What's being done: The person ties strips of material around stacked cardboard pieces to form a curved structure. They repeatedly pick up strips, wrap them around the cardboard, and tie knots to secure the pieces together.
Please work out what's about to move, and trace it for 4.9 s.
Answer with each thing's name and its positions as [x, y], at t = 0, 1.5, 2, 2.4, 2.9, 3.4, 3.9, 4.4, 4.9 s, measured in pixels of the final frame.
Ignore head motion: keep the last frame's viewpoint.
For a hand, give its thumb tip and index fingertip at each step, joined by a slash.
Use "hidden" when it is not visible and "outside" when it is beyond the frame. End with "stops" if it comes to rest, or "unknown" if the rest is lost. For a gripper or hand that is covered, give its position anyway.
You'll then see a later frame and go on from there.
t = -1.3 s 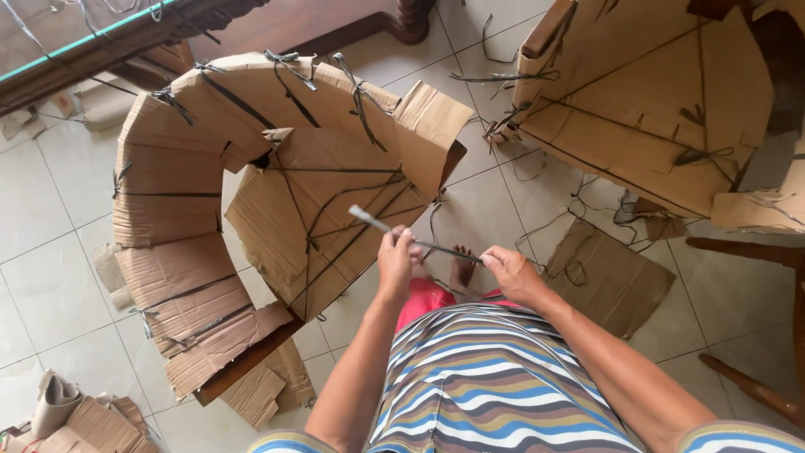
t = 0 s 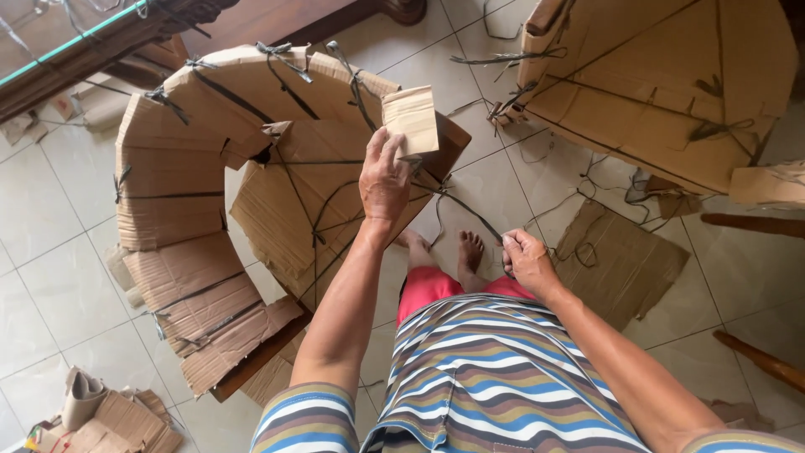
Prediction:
black plastic tying strip: [473, 214] [466, 274] [444, 297] [433, 350] [458, 318] [478, 309] [489, 303] [532, 312] [461, 354]
folded cardboard armrest flap: [413, 126] [429, 146] stops
left hand: [396, 164]/[401, 137] [446, 292]/[449, 298] [411, 305]/[418, 306] [389, 345]/[396, 349] [401, 332]/[405, 334] [409, 336]/[415, 340] [416, 330]/[419, 329] [393, 347]/[389, 344] [452, 357]/[456, 326]
right hand: [507, 238]/[497, 244] [476, 259]/[479, 272] [483, 300]/[480, 308] [465, 367]/[464, 361] [503, 323]/[496, 330] [535, 298]/[527, 305] [559, 296]/[550, 302] [536, 323]/[531, 320] [475, 366]/[469, 364]

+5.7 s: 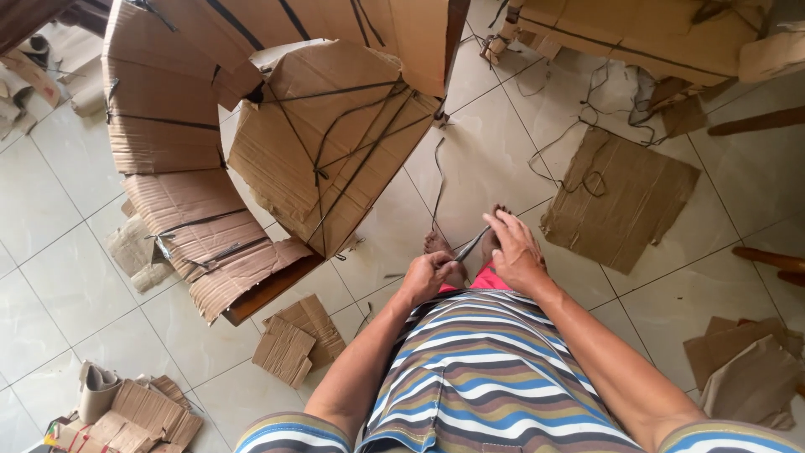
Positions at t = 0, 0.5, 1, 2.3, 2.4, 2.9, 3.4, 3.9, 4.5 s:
black plastic tying strip: [468, 248] [463, 260] [456, 283] [534, 254] [560, 251] [630, 237] [680, 191] [714, 163] [787, 178]
left hand: [456, 264]/[456, 264] [458, 260]/[458, 262] [447, 271]/[450, 267] [499, 253]/[496, 255] [523, 248]/[519, 249] [606, 215]/[597, 217] [627, 153]/[615, 161] [678, 191]/[669, 197] [770, 182]/[755, 194]
right hand: [497, 254]/[485, 219] [471, 261]/[471, 271] [466, 287]/[463, 292] [572, 257]/[566, 265] [596, 257]/[590, 266] [669, 260]/[657, 268] [752, 227]/[741, 230] outside outside

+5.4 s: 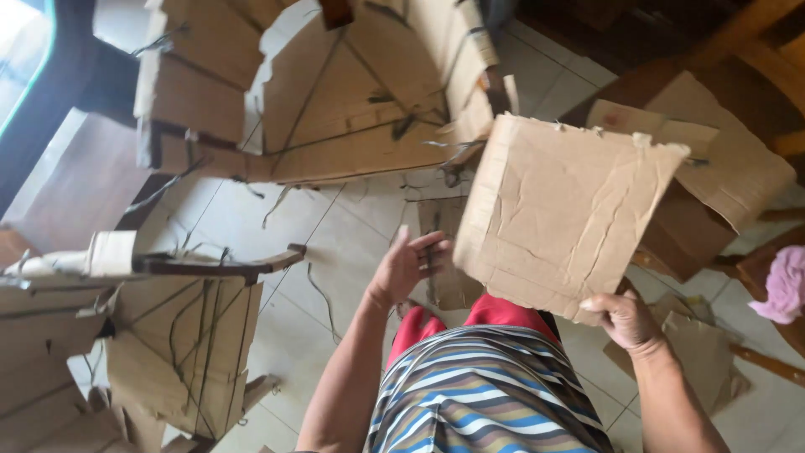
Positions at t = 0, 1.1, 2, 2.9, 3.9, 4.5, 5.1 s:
black plastic tying strip: [428, 262] [316, 382] [317, 346] [325, 326] [446, 247] [449, 266] [436, 307]
large creased cardboard sheet: [566, 216] [316, 260] [317, 243] [522, 243] [701, 171] [709, 177] [709, 177]
narrow cardboard piece with red print: [648, 128] [648, 128] [648, 128] [648, 128] [648, 128] [646, 102] [525, 227]
left hand: [402, 225]/[440, 234] [259, 308]/[280, 299] [261, 295]/[279, 293] [329, 342]/[333, 338] [449, 273]/[454, 267] [456, 282]/[461, 279] [446, 269]/[452, 263]
right hand: [589, 302]/[584, 270] [336, 257]/[341, 265] [315, 215]/[323, 224] [521, 277]/[529, 280] [633, 141]/[630, 140] [645, 112]/[641, 110] [535, 247]/[536, 246]

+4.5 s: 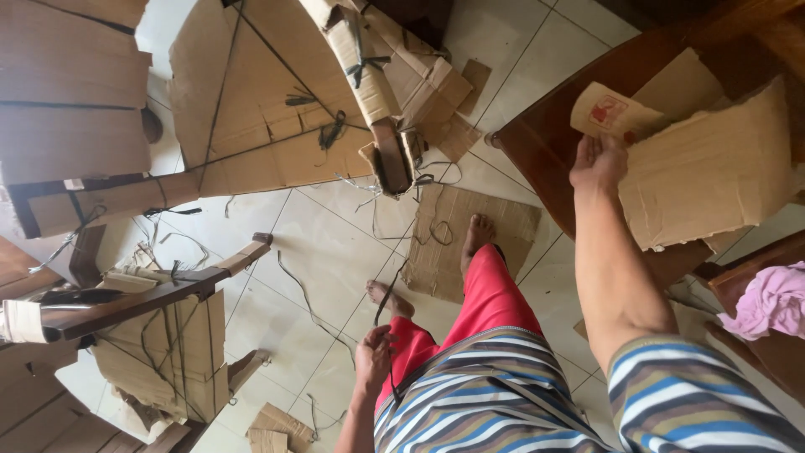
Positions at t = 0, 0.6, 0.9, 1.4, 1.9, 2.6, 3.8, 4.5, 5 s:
black plastic tying strip: [380, 315] [360, 368] [307, 407] [229, 416] [191, 366] [153, 316] [217, 313] [210, 319] [200, 312]
narrow cardboard piece with red print: [614, 116] [456, 279] [304, 340] [216, 369] [167, 343] [188, 260] [143, 288] stops
folded cardboard armrest flap: [25, 321] [25, 321] [25, 321] [25, 321] [25, 321] [25, 321] [25, 321] [111, 326] [112, 334]
left hand: [385, 335]/[393, 327] [370, 329]/[377, 320] [282, 350]/[323, 349] [182, 369]/[198, 358] [158, 349]/[158, 345] [164, 322]/[157, 315] [214, 324]/[209, 321] [183, 306]/[164, 313] [178, 317]/[162, 318]
right hand: [607, 135]/[604, 130] [462, 307]/[465, 303] [329, 367]/[329, 368] [223, 390]/[222, 390] [156, 368]/[153, 322] [196, 290]/[183, 271] [154, 312]/[140, 289] stops

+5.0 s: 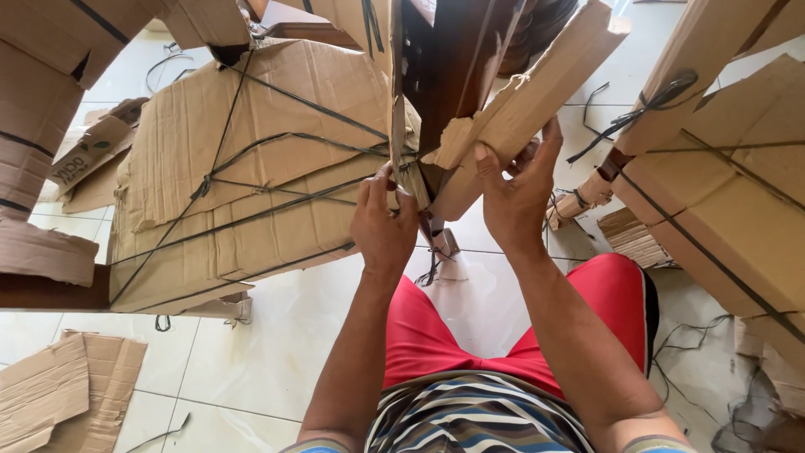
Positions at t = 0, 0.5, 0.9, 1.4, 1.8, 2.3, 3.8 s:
black plastic tying strip: [425, 230] [425, 230] hidden hidden hidden [380, 189] [475, 237]
narrow cardboard piece with red print: [518, 111] [492, 84] [482, 68] [486, 56] [492, 44] [488, 51] [484, 70]
folded cardboard armrest flap: [398, 82] [396, 77] [420, 72] [419, 58] [427, 57] [422, 61] [412, 74]
left hand: [398, 193]/[390, 165] [398, 192]/[390, 164] [418, 194]/[406, 162] [439, 155]/[416, 107] [439, 153]/[407, 112] [460, 156]/[427, 131] [478, 131]/[439, 100]
right hand: [481, 147]/[553, 106] [447, 129]/[535, 75] [441, 125]/[486, 100] [445, 109]/[483, 96] [455, 87]/[498, 76] [450, 85]/[517, 53] [479, 198]/[473, 186]

